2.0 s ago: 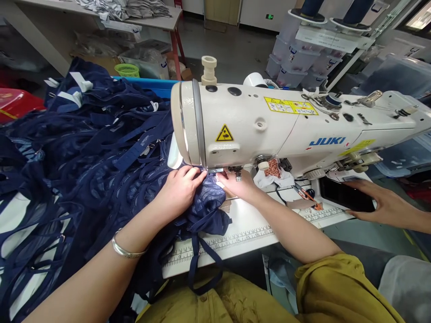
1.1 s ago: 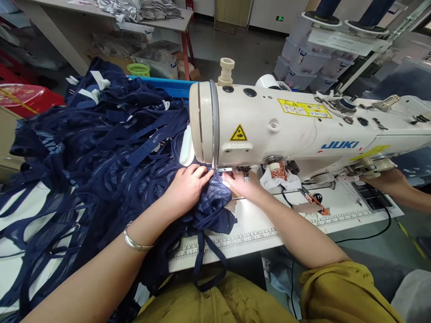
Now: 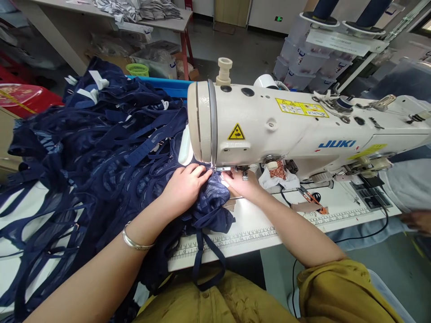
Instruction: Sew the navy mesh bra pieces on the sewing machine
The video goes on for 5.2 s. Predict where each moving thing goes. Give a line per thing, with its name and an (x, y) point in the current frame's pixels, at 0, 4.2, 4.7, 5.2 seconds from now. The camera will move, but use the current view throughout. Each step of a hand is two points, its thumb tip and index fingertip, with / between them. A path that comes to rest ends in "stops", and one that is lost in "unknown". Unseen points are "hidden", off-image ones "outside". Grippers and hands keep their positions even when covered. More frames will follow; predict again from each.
navy mesh bra: (209, 201) (212, 184) (213, 191) (214, 199)
pile of navy mesh bras: (101, 157) (168, 140) (160, 138) (117, 158)
left hand: (198, 181)/(210, 172) (170, 102)/(161, 103) (152, 102)/(147, 96) (77, 119)/(89, 121)

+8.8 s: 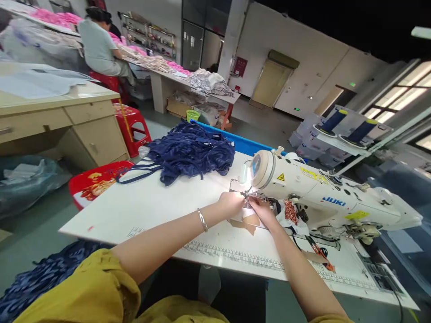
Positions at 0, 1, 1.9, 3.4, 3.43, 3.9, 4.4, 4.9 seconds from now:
bundle of navy bra pieces: (44, 276) (44, 276) (44, 276) (44, 276) (44, 276) (44, 276) (88, 306) (67, 312)
left hand: (242, 202)/(240, 205) (247, 204)/(247, 206) (240, 200)/(243, 202) (237, 202)/(245, 200) (237, 202)/(245, 200) (241, 194)/(241, 197) (90, 272)/(87, 268) (104, 320)/(102, 305)

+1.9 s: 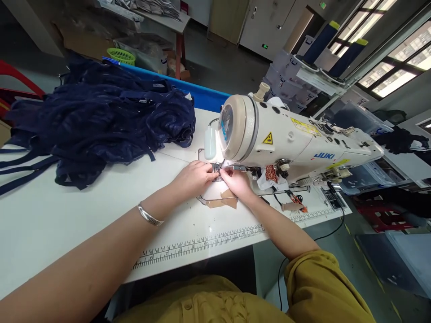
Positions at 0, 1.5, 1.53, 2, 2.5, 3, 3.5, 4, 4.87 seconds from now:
left hand: (212, 177)/(217, 178) (209, 181)/(219, 174) (209, 181)/(219, 175) (211, 174)/(211, 176) outside outside outside outside outside
right hand: (223, 171)/(222, 174) (223, 172)/(222, 170) (223, 172)/(222, 170) (225, 170)/(225, 172) (226, 174)/(226, 177) (226, 176)/(226, 178) (226, 178)/(226, 179) (224, 178)/(226, 180) (223, 178)/(227, 182)

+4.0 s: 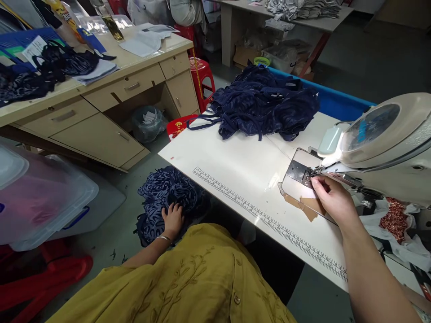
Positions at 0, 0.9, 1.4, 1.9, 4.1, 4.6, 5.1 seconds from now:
bundle of navy bra pieces: (167, 202) (167, 204) (168, 204) (167, 203) (215, 204) stops
left hand: (180, 216)/(183, 209) (143, 194)/(148, 194) (148, 184)/(149, 184) (170, 201)/(160, 194) (279, 147)/(271, 138) (304, 148)/(302, 146) (307, 166)/(308, 162)
right hand: (313, 182)/(312, 186) (312, 180)/(312, 187) (312, 182)/(313, 187) (312, 183)/(313, 188) (306, 179)/(300, 174) stops

